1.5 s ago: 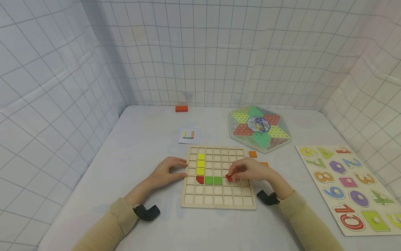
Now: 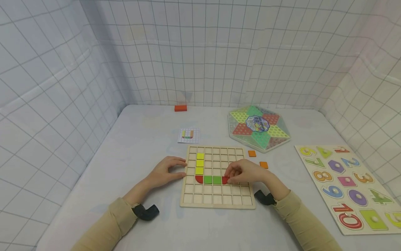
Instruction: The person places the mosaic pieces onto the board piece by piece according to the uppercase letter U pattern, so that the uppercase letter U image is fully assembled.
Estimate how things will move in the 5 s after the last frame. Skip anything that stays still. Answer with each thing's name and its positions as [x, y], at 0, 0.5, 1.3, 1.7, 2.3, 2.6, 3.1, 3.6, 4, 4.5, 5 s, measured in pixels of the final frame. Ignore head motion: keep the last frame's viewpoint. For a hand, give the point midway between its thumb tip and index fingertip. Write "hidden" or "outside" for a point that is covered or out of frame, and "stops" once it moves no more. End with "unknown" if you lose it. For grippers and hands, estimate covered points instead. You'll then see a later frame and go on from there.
right hand: [220, 180] [221, 178] [253, 161] stops

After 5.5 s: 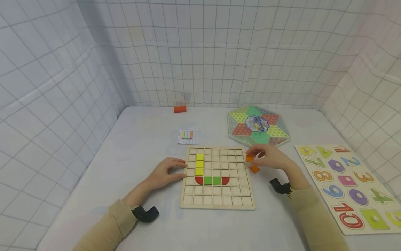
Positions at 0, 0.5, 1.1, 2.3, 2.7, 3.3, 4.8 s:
orange square mosaic piece: [249, 159] [231, 165] [225, 171] stops
right hand: [241, 158] [223, 165] [217, 171] [220, 165] [236, 153] [245, 152] [243, 157]

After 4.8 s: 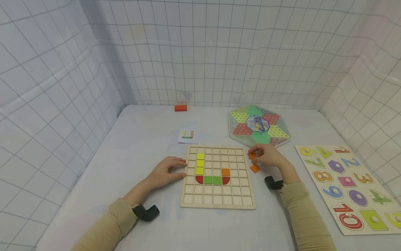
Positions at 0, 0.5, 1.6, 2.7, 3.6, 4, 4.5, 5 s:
orange square mosaic piece: [253, 155] [253, 156] [252, 157] [232, 159] [225, 164] stops
right hand: [244, 156] [244, 157] [244, 158] [225, 159] [216, 164] [217, 164] [226, 159] [244, 159]

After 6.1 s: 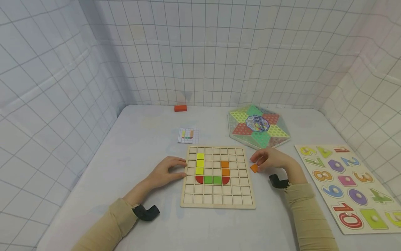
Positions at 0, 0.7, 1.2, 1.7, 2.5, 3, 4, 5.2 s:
orange square mosaic piece: [255, 168] [254, 167] [253, 167] [253, 166] [253, 164] [249, 159] [228, 155] hidden
right hand: [248, 165] [248, 167] [248, 167] [247, 167] [247, 165] [242, 161] [221, 156] unknown

